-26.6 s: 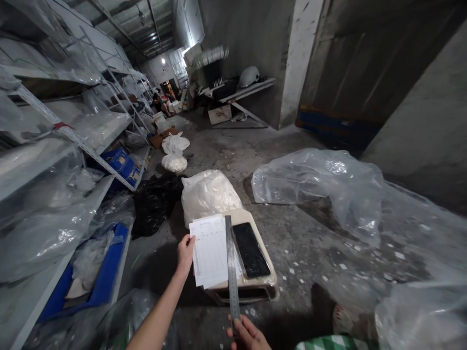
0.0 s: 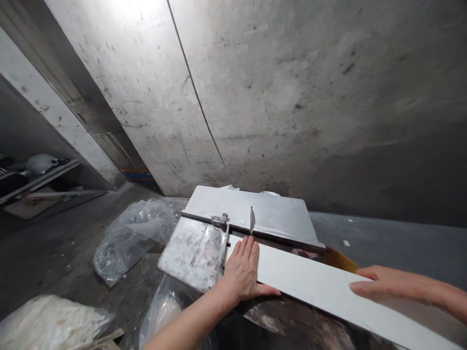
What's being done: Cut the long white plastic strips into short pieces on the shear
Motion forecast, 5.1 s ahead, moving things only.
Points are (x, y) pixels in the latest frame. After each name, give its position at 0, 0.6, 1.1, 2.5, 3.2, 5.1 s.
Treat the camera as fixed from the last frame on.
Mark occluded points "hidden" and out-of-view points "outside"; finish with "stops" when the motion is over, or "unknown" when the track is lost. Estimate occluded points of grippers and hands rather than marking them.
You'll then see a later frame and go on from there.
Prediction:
bundle of long white plastic strips: (357, 299) (373, 302) (388, 309) (401, 300) (383, 294) (361, 286)

